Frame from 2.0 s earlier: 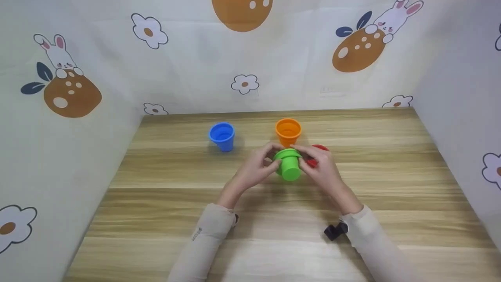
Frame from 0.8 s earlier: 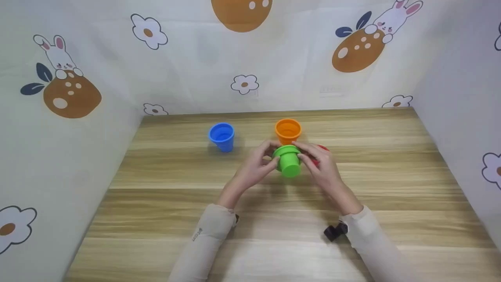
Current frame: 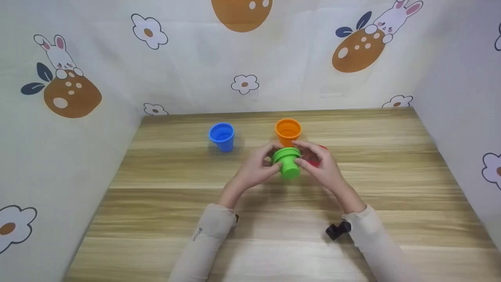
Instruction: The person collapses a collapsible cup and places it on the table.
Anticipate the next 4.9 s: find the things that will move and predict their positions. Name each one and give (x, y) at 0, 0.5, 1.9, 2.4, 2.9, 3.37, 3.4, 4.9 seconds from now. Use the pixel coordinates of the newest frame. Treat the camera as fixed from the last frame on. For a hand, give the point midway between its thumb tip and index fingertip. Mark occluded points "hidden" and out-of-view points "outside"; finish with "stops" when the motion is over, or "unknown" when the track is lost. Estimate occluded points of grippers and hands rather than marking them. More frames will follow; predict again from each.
green collapsible cup: (288, 162) (288, 163) (287, 157) (287, 157) (287, 155) (288, 155) (288, 155) (289, 146)
left hand: (282, 159) (282, 161) (278, 156) (278, 157) (277, 154) (277, 153) (277, 153) (280, 146)

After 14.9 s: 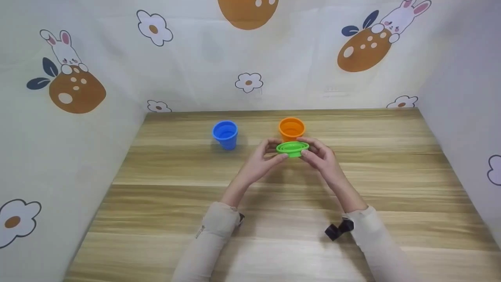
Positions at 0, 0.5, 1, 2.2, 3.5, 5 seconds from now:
green collapsible cup: (293, 149) (291, 150) (289, 153) (285, 156) (283, 161) (282, 165)
right hand: (297, 147) (296, 150) (294, 154) (289, 158) (287, 163) (289, 164)

